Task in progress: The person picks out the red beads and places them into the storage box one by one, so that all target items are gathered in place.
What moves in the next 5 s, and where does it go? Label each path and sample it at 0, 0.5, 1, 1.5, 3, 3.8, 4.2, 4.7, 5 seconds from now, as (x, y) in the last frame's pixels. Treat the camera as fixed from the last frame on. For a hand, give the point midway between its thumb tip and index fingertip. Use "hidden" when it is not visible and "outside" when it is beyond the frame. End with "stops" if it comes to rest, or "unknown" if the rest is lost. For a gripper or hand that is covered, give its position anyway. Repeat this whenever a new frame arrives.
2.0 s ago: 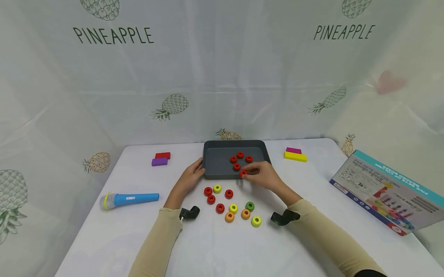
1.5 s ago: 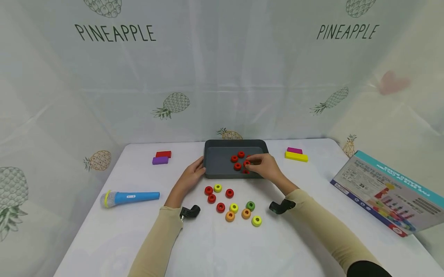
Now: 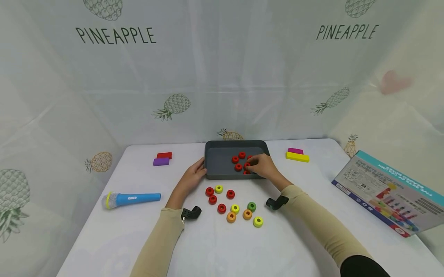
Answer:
red bead: (231, 194) (231, 194) (231, 194) (231, 194) (231, 194) (231, 192) (232, 183) (230, 174) (228, 170)
right hand: (248, 166) (249, 164) (245, 164) (235, 175) (230, 196) (230, 194) (232, 186) (229, 176) (229, 172)

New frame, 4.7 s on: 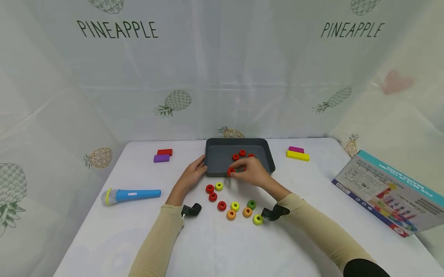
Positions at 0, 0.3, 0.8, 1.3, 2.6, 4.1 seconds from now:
red bead: (231, 172) (229, 167) (228, 164) (226, 164) (226, 167) (227, 168)
right hand: (230, 173) (230, 170) (227, 166) (226, 166) (226, 167) (219, 204)

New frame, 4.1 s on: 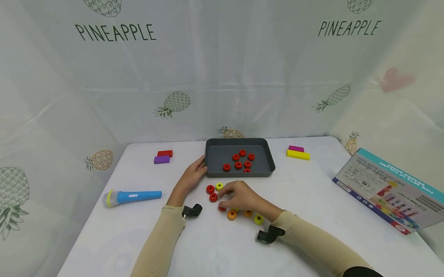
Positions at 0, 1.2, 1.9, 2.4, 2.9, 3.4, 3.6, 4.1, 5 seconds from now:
red bead: (222, 207) (223, 206) (222, 183) (221, 167) (217, 162) (214, 165) stops
right hand: (218, 204) (220, 210) (220, 186) (218, 170) (216, 163) stops

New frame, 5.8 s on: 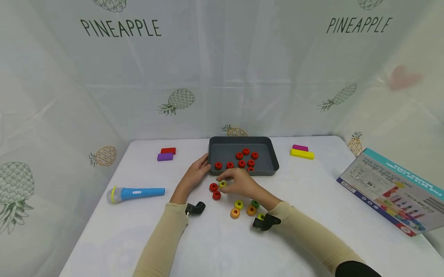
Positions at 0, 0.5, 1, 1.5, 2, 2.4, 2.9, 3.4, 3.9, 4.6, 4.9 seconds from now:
red bead: (216, 195) (216, 195) (217, 195) (217, 195) (218, 189) (220, 177) (225, 157) stops
right hand: (218, 187) (217, 198) (217, 198) (217, 198) (219, 192) (220, 179) (226, 157) stops

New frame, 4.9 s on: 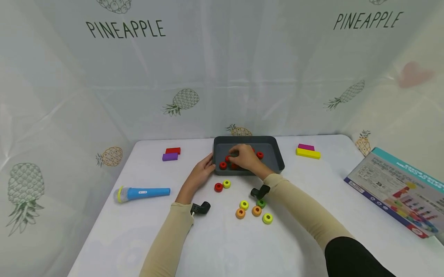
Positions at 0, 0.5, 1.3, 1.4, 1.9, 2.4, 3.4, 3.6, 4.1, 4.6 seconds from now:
red bead: (219, 187) (219, 187) (219, 187) (219, 187) (218, 187) (218, 186) (222, 176) (223, 172) (230, 162) (235, 154)
right hand: (229, 156) (226, 162) (216, 187) (216, 187) (216, 190) (216, 190) (220, 178) (222, 174) (229, 165) (234, 153)

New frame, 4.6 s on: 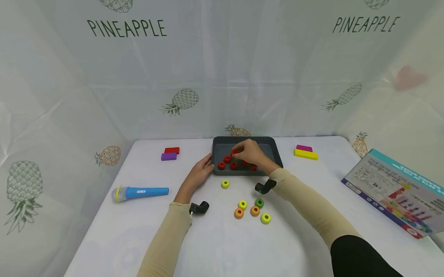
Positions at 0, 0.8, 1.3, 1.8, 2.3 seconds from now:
left hand: (213, 160) (213, 160) (213, 159) (220, 154) (232, 158)
right hand: (233, 154) (231, 153) (231, 151) (249, 152) unknown

